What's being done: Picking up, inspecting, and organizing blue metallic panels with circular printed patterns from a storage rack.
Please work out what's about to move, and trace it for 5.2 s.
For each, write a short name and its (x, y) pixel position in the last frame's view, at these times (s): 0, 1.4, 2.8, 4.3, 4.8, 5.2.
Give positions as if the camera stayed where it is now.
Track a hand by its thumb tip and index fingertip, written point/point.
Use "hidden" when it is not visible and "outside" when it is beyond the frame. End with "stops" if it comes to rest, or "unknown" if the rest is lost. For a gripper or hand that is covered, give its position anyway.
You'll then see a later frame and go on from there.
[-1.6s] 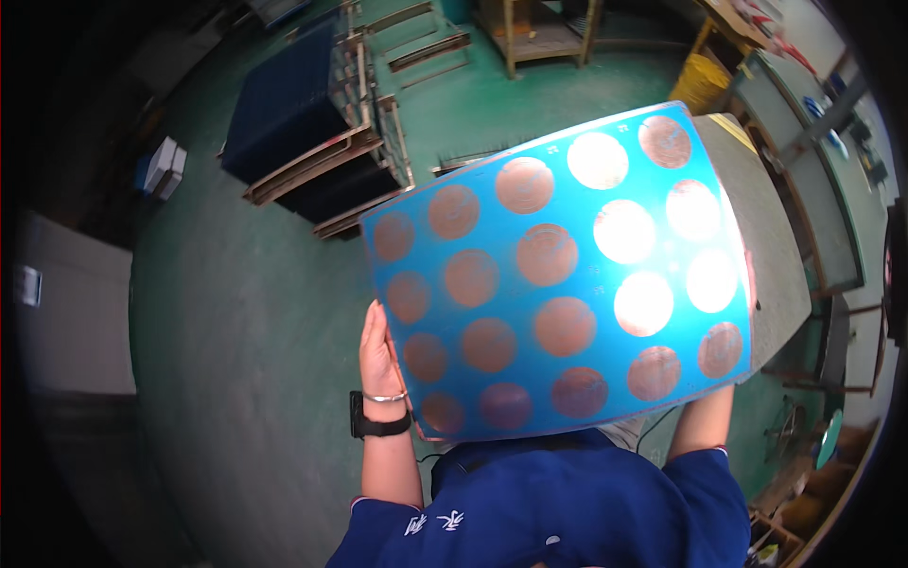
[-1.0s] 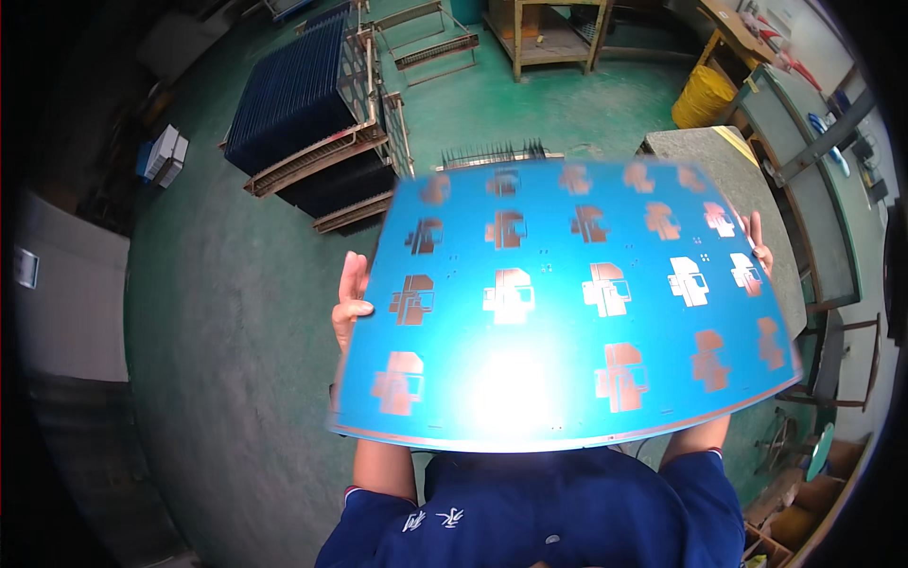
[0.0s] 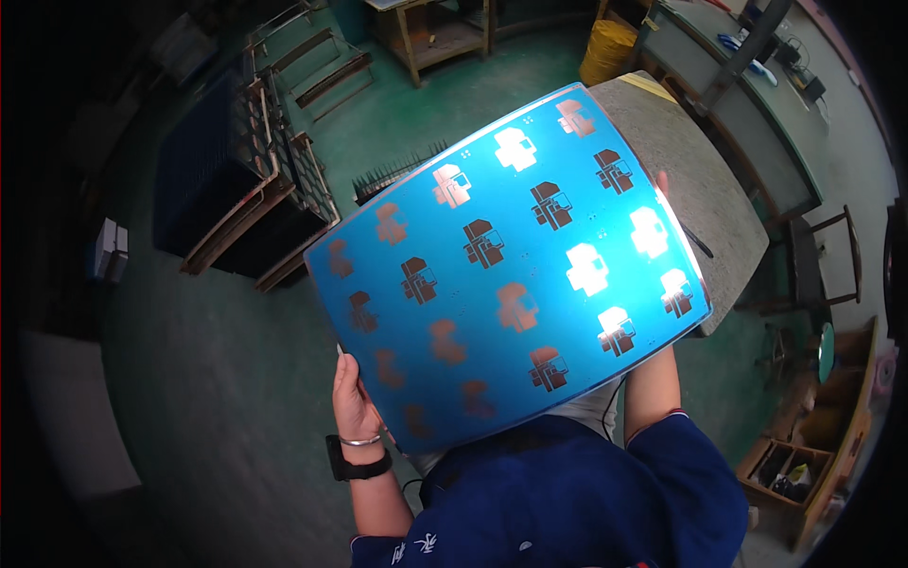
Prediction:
blue panel with copper patterns: (511, 270) (467, 190) hidden hidden hidden hidden
blue panel with copper patterns: hidden hidden hidden (443, 232) (473, 226) (454, 225)
left hand: (345, 356)/(359, 338) (365, 330)/(362, 328) (363, 330)/(363, 329) (361, 328)/(362, 311) (385, 348)/(387, 324) (320, 317)/(324, 305)
right hand: (667, 226)/(641, 204) (515, 245)/(515, 222) (478, 268)/(480, 262) (611, 248)/(588, 249) (625, 204)/(605, 210) (623, 214)/(603, 215)

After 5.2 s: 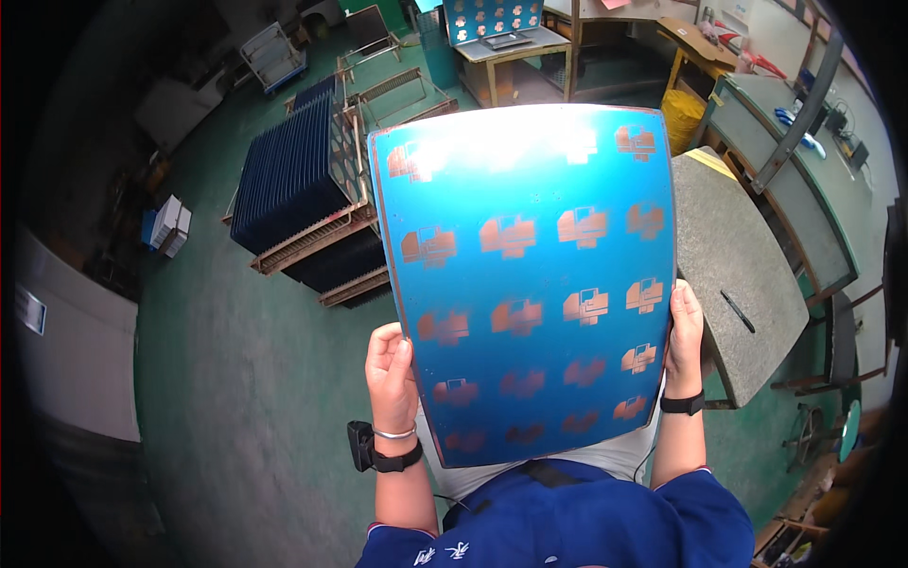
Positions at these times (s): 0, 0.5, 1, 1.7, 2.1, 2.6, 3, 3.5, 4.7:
blue panel with copper patterns: (536, 281) (534, 269) (546, 319) (526, 305) (502, 294) (497, 259) (492, 249) (489, 258) (538, 257)
left hand: (403, 341)/(407, 332) (406, 345)/(401, 329) (424, 341)/(400, 308) (394, 346)/(402, 321) (390, 349)/(396, 326) (402, 363)/(399, 337) (393, 359)/(390, 336) (384, 363)/(382, 341) (424, 362)/(422, 360)
right hand: (679, 287)/(661, 287) (684, 289)/(675, 275) (676, 277)/(671, 255) (676, 287)/(637, 277) (655, 319)/(639, 309) (647, 322)/(635, 314) (647, 336)/(634, 328) (643, 355)/(626, 340) (569, 304)/(571, 294)

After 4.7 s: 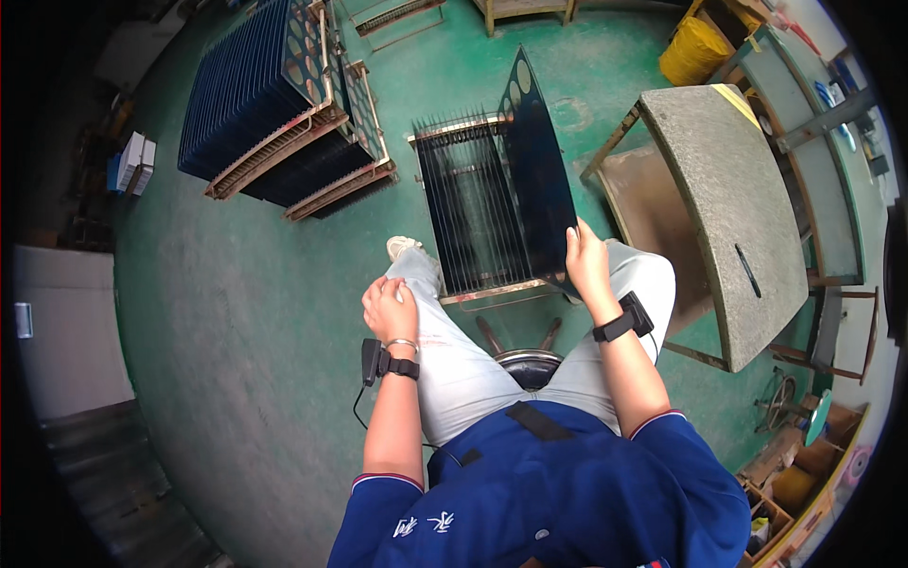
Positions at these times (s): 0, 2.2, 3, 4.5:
blue panel with copper patterns: hidden (530, 230) (526, 221) (537, 252)
left hand: (402, 286)/(400, 284) (406, 280)/(413, 263) (403, 323)/(404, 293) (386, 299)/(370, 272)
right hand: (571, 230)/(573, 217) (686, 281)/(663, 265) (688, 256)/(667, 266) (710, 238)/(683, 205)

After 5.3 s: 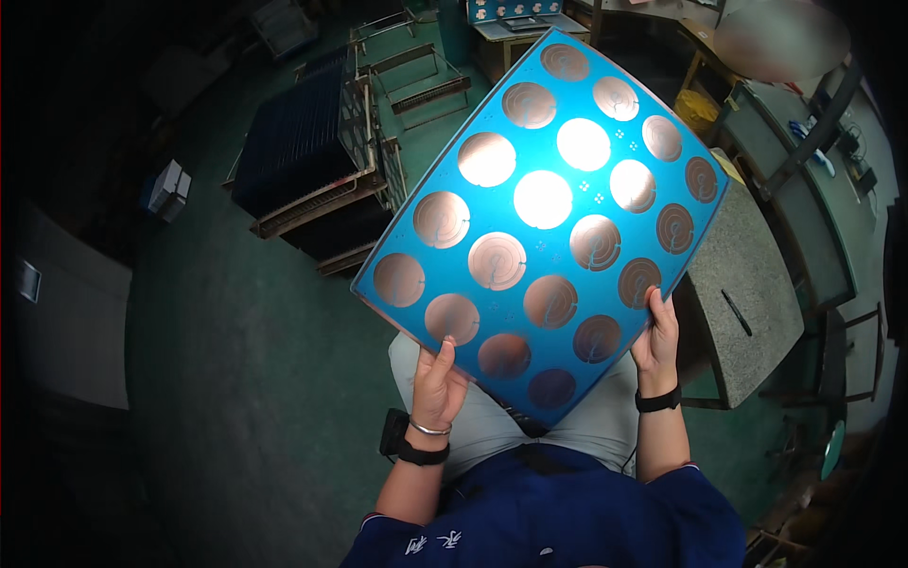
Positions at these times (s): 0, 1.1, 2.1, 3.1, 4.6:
blue panel with copper patterns: (553, 230) (517, 292) (523, 321) (564, 311) (537, 328)
left hand: (438, 344)/(445, 319) (348, 354)/(363, 349) (372, 352)/(378, 341) (399, 364)/(400, 346) (355, 358)/(353, 344)
right hand: (660, 293)/(651, 270) (688, 313)/(679, 304) (681, 292)/(672, 288) (718, 275)/(703, 252) (716, 279)/(715, 263)

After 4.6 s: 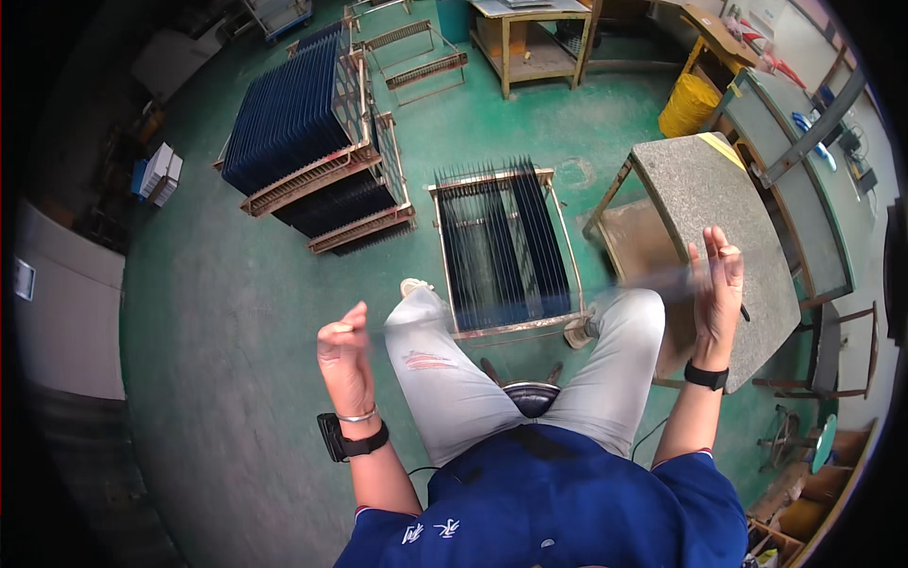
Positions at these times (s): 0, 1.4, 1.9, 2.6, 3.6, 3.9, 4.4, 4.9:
blue panel with copper patterns: (539, 305) (555, 269) (555, 230) (595, 180) (541, 231) hidden hidden hidden
left hand: (348, 336)/(346, 321) (377, 338)/(373, 321) (417, 315)/(420, 296) (413, 328)/(413, 317) (414, 316)/(414, 315) (412, 319)/(412, 318) (414, 315)/(413, 316) (416, 313)/(417, 311)
right hand: (721, 263)/(721, 246) (732, 281)/(720, 256) (679, 293)/(645, 268) (628, 253)/(633, 236) (536, 265)/(535, 246) (524, 285)/(526, 266) (525, 278)/(529, 276) (686, 253)/(669, 255)

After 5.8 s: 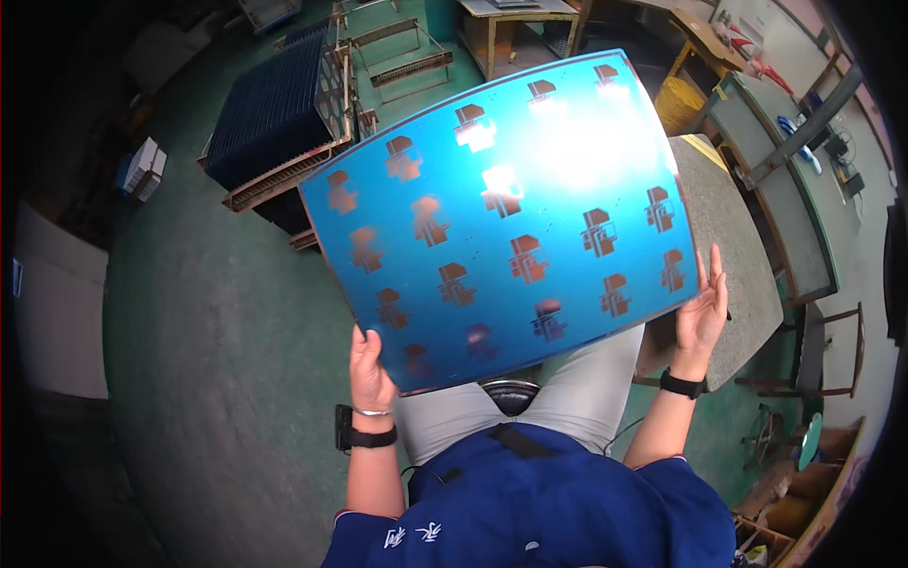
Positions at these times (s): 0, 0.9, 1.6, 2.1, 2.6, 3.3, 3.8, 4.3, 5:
blue panel with copper patterns: (514, 224) (489, 272) (499, 270) (504, 272) (498, 258) (541, 304) (483, 308) (455, 207) (530, 237)
left hand: (370, 330)/(376, 309) (331, 335)/(345, 342) (344, 339)/(350, 336) (354, 339)/(359, 334) (337, 332)/(339, 324) (376, 326)/(356, 295) (340, 337)/(349, 319) (410, 326)/(406, 293) (347, 316)/(382, 278)
right hand: (723, 273)/(710, 246) (654, 302)/(640, 295) (654, 292)/(643, 285) (662, 285)/(650, 275) (684, 275)/(681, 259) (681, 266)/(667, 245) (646, 273)/(626, 263) (589, 299)/(573, 274) (643, 281)/(623, 264)

